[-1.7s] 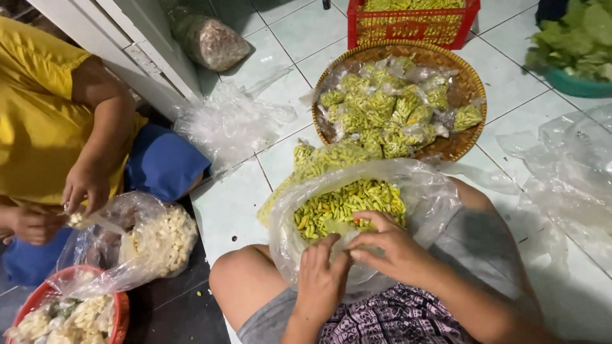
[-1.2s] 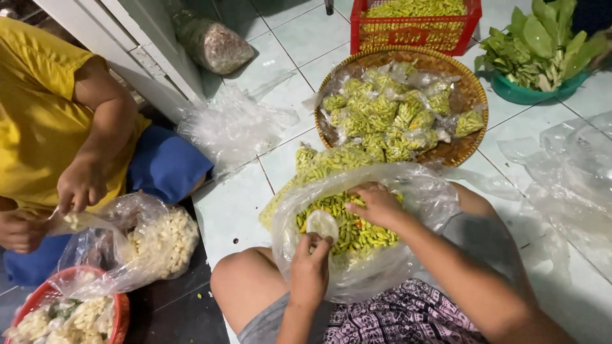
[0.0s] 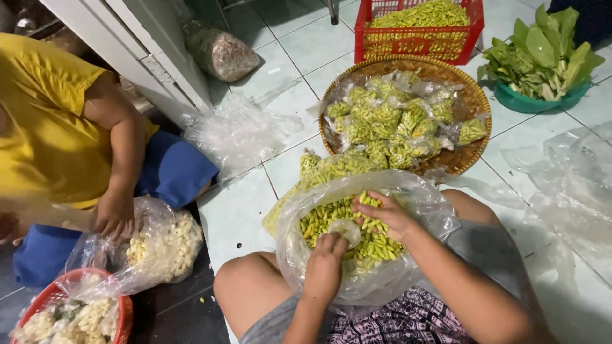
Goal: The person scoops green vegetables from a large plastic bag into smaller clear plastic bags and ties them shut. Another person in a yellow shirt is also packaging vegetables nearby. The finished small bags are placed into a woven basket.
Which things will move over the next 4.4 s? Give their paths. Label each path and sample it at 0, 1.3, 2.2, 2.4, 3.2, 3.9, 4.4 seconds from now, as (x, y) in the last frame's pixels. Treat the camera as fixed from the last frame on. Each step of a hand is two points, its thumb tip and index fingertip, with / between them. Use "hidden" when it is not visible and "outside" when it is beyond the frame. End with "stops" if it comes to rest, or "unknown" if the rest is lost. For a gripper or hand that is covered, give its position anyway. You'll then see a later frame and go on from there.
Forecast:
small clear plastic bag: (343, 232) (338, 227) (335, 235) (337, 234) (321, 228) (330, 234) (341, 231)
handful of green chilies: (368, 204) (346, 220) (343, 230) (347, 225) hidden hidden hidden
handful of green chilies: hidden hidden hidden hidden hidden (353, 220) (363, 207)
left hand: (337, 256)/(347, 243) (344, 244)/(343, 237) (350, 243)/(348, 235) (347, 244)/(344, 244) (323, 241)/(323, 237) (343, 252)/(342, 247) (346, 248)/(349, 240)
right hand: (359, 207)/(367, 192) (339, 230)/(336, 208) (342, 234)/(322, 224) (346, 226)/(334, 216) (346, 246)/(341, 221) (341, 230)/(342, 227) (355, 193)/(357, 196)

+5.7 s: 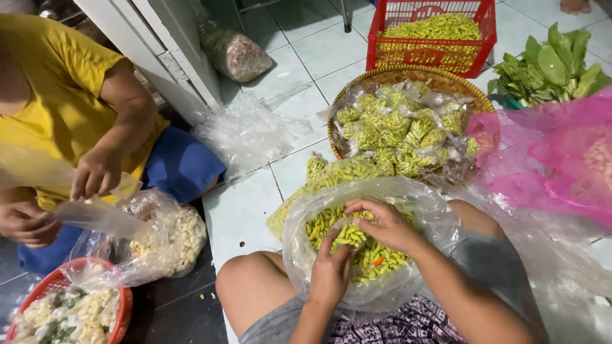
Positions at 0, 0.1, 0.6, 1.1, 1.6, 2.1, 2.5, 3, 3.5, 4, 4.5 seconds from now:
small clear plastic bag: (347, 233) (348, 233) (348, 229) (347, 229) (343, 219) (340, 222) (332, 229) (336, 222) (343, 222) (339, 224) (341, 230)
handful of green chilies: hidden hidden hidden hidden hidden hidden hidden (365, 223) (366, 198) (343, 214) (344, 227)
left hand: (352, 253)/(352, 250) (353, 250)/(349, 254) (348, 244)/(348, 241) (354, 245)/(356, 242) (339, 234)/(336, 229) (344, 237)/(340, 217) (325, 229)/(329, 229) (334, 234)/(332, 230) (349, 236)/(343, 229) (349, 236)/(345, 234) (352, 243)/(349, 240)
right hand: (357, 223)/(345, 215) (348, 240)/(345, 221) (355, 225)/(348, 207) (358, 230)/(342, 219) (366, 230)/(357, 225) (360, 224)/(352, 221) (355, 241)/(348, 228) (361, 214)/(354, 218) (363, 166)/(360, 178) (342, 187)/(340, 196) (346, 202)/(326, 220)

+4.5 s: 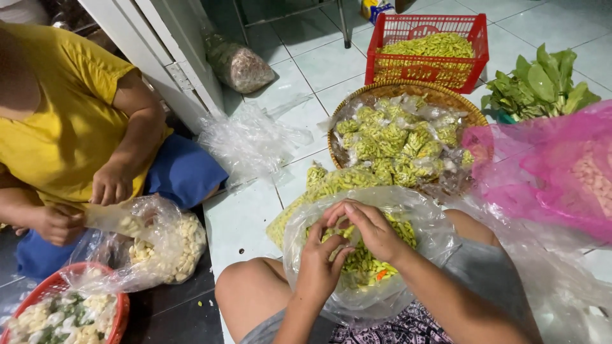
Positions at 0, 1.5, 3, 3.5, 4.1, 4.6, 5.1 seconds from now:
small clear plastic bag: (341, 234) (371, 279) (374, 258) (370, 269) stops
left hand: (352, 246)/(349, 244) (377, 294)/(362, 277) (335, 261)/(339, 256) (351, 273)/(351, 269) (341, 265)/(345, 258) (341, 255)/(341, 247) (346, 253)/(345, 254)
right hand: (346, 205)/(327, 222) (357, 299)/(353, 265) (343, 243)/(344, 246) (341, 258)/(344, 259) (348, 267)/(344, 256) (345, 253)/(346, 254) (347, 249)/(345, 248)

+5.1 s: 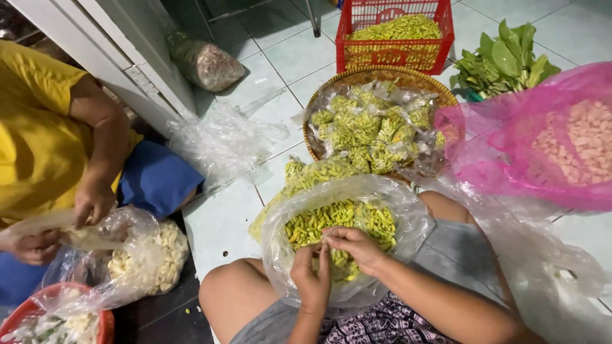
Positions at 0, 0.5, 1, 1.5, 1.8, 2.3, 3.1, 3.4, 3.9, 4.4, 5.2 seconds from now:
small clear plastic bag: (341, 263) (345, 274) (424, 106) stops
small clear plastic bag: hidden hidden hidden hidden (499, 211) (363, 256) (338, 195) (343, 204) (326, 208) (343, 208) (320, 254)
left hand: (325, 248)/(325, 248) (313, 244)/(316, 249) (298, 258)/(300, 253) (299, 260)/(302, 258) (337, 262)/(338, 253) (333, 251)/(331, 233) (342, 246)/(324, 233) (315, 239)/(317, 241) (318, 245)/(316, 240) (292, 260)/(287, 241) (309, 252)/(304, 248)
right hand: (327, 243)/(326, 242) (324, 249)/(325, 259) (452, 104)/(421, 107) (509, 256)/(505, 257) (516, 222)/(516, 198) (397, 270)/(391, 253) (336, 242)/(328, 214) (336, 254)/(331, 247) (343, 247)/(343, 213) (354, 204)/(355, 202) (327, 267)/(324, 249)

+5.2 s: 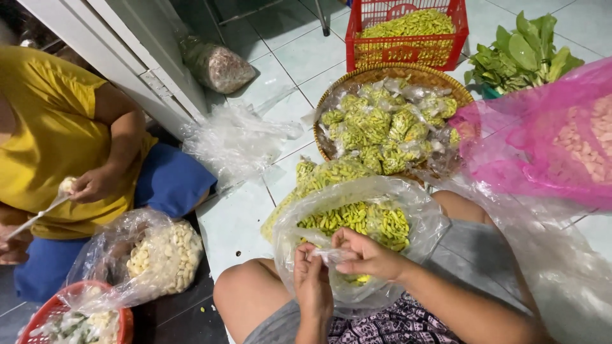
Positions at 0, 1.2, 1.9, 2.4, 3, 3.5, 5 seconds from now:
small clear plastic bag: (332, 256) (342, 245) (327, 255) (336, 245) (346, 248) (326, 243) (338, 239)
left hand: (321, 254)/(316, 249) (340, 254)/(339, 254) (323, 256)/(316, 251) (340, 259)/(345, 255) (338, 275)/(346, 269) (337, 265)/(335, 257) (353, 258)/(346, 246)
right hand: (338, 269)/(336, 250) (345, 235)/(345, 233) (337, 255)/(333, 251) (340, 257)/(336, 243) (349, 245)/(347, 247) (351, 242)/(350, 215) (353, 203)/(350, 205)

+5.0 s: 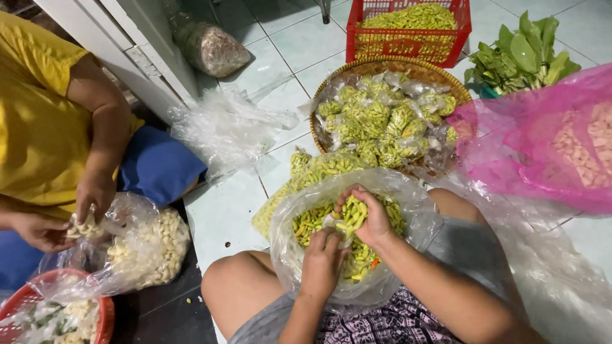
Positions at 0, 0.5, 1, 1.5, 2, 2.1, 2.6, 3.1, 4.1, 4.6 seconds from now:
small clear plastic bag: (334, 229) (336, 229) (334, 232) (341, 221) (327, 213) (325, 214) (322, 217) (329, 224) stops
handful of green chilies: (353, 212) (348, 219) (341, 221) hidden hidden hidden hidden hidden hidden hidden
handful of green chilies: hidden hidden hidden hidden hidden hidden hidden (365, 216) (342, 209) (337, 215)
left hand: (349, 248)/(342, 236) (353, 244)/(341, 241) (348, 243)/(340, 245) (339, 244)/(344, 236) (311, 237)/(323, 225) (314, 226)/(319, 220) (317, 236)/(321, 225) (327, 248)/(335, 235) (344, 233)/(342, 229) (343, 235)/(341, 231)
right hand: (352, 194)/(349, 196) (345, 199)/(342, 210) (340, 204)/(334, 203) (346, 229)/(339, 211) (344, 202)/(336, 196) (339, 225)/(338, 208) (332, 245)/(329, 231) (357, 199)/(353, 198) (336, 194)/(336, 192) (347, 190)/(327, 202)

